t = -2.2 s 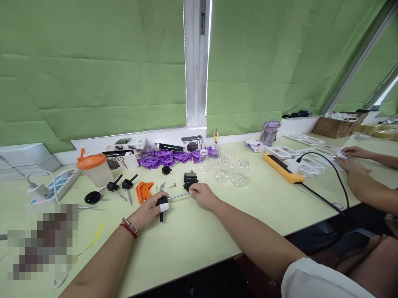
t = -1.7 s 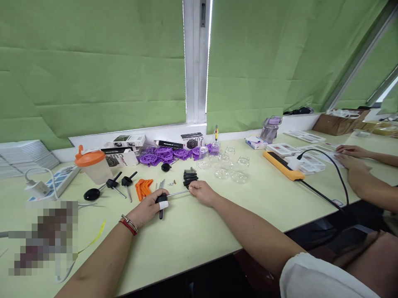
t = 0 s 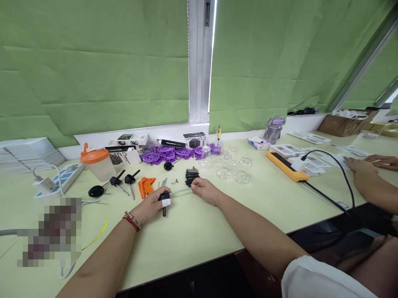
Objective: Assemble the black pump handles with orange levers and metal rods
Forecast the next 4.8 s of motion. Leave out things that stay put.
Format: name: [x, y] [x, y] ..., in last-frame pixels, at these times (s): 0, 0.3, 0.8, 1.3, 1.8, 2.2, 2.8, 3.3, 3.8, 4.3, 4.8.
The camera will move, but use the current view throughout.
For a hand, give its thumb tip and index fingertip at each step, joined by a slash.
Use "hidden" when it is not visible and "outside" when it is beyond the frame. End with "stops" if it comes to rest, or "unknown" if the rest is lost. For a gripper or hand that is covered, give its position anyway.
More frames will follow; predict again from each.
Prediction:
black pump handle with metal rod: [164, 197] [165, 197] [165, 196] [165, 197] [164, 197] [164, 197] [165, 197] [161, 192] [159, 186] [176, 162] [175, 165]
left hand: [171, 200]/[171, 196] [172, 200]/[172, 196] [171, 200]/[171, 197] [172, 200]/[172, 196] [172, 200]/[172, 197] [171, 200]/[172, 197] [171, 200]/[172, 196] [168, 193]/[168, 189] [164, 187]/[162, 179] [132, 187]/[127, 186] [131, 186]/[128, 191]
right hand: [190, 186]/[193, 189] [189, 184]/[193, 190] [190, 182]/[193, 190] [188, 186]/[193, 189] [189, 183]/[192, 189] [189, 186]/[193, 192] [190, 185]/[193, 193] [187, 187]/[188, 190] [164, 200]/[168, 201] [183, 167]/[185, 169] [179, 171]/[184, 172]

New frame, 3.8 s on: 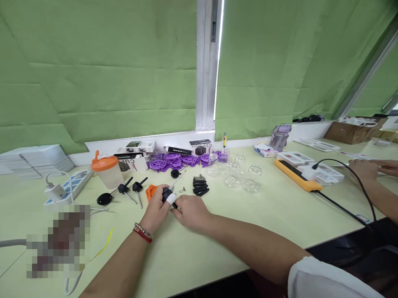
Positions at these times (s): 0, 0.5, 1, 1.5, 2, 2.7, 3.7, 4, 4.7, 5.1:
black pump handle with metal rod: [168, 195] [184, 169] stops
black pump handle with metal rod: [137, 187] [137, 187] [137, 186] [175, 183] [173, 196] [163, 205] [164, 206] [166, 206] [172, 206] [172, 205]
left hand: [174, 195]/[171, 187] [140, 194]/[135, 194] [139, 194]/[136, 199] [167, 195]/[163, 201] [173, 196]/[176, 187] [174, 206]/[167, 205] [175, 208]/[169, 207] [178, 208]/[175, 209] [180, 210]/[179, 206] [180, 208]/[177, 204]
right hand: [173, 209]/[177, 210] [190, 174]/[193, 177] [186, 179]/[191, 180] [179, 190]/[171, 179] [177, 195]/[174, 202] [183, 189]/[186, 190] [192, 185]/[190, 186] [196, 198]/[196, 194] [198, 196]/[199, 195] [198, 197]/[199, 196]

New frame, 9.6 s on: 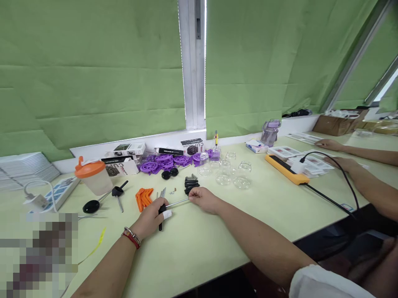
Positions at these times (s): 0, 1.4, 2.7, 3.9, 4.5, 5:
left hand: [171, 211]/[168, 209] [170, 211]/[168, 209] [171, 211]/[168, 209] [170, 211]/[168, 209] [166, 202]/[163, 201] [166, 202]/[165, 192]
right hand: [189, 199]/[190, 200] [188, 198]/[190, 200] [189, 199]/[189, 200] [189, 199]/[189, 202] [177, 211]/[179, 208] [170, 215]/[172, 220]

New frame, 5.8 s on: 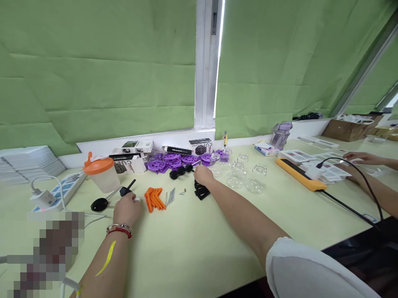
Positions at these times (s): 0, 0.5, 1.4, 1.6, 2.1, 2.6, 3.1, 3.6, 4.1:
black pump handle with metal rod: [125, 191] [125, 192] [122, 198] [122, 193] [145, 189] [166, 210] [172, 207] stops
left hand: [139, 198]/[138, 198] [134, 200]/[135, 190] [130, 207]/[132, 198] [130, 203]/[134, 192] [154, 190]/[148, 181] [170, 205]/[171, 207] [182, 208]/[177, 210] [182, 208]/[176, 212] [184, 211]/[177, 213]
right hand: [197, 173]/[197, 175] [195, 174]/[196, 175] [185, 188]/[181, 187] [186, 191]/[182, 191] [185, 191]/[184, 193] [201, 197]/[200, 198] [197, 196]/[200, 198] [201, 193]/[205, 195] [200, 198]/[202, 197]

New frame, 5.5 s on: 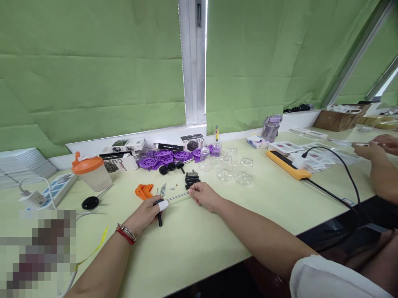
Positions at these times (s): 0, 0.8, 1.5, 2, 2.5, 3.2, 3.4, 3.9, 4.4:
black pump handle with metal rod: [159, 204] [158, 205] [159, 204] [157, 205] [157, 204] [158, 205] [157, 205] [158, 206] [152, 195]
left hand: [170, 203]/[165, 208] [170, 203]/[164, 209] [171, 202]/[167, 208] [169, 201]/[164, 208] [168, 201]/[163, 209] [168, 201]/[163, 209] [168, 201]/[163, 209] [169, 200]/[164, 210] [155, 187]/[158, 193]
right hand: [187, 191]/[191, 194] [187, 188]/[193, 197] [187, 186]/[192, 197] [186, 191]/[190, 194] [185, 191]/[189, 194] [187, 187]/[190, 196] [186, 194]/[188, 193] [187, 195]/[189, 197] [167, 217]/[171, 210]

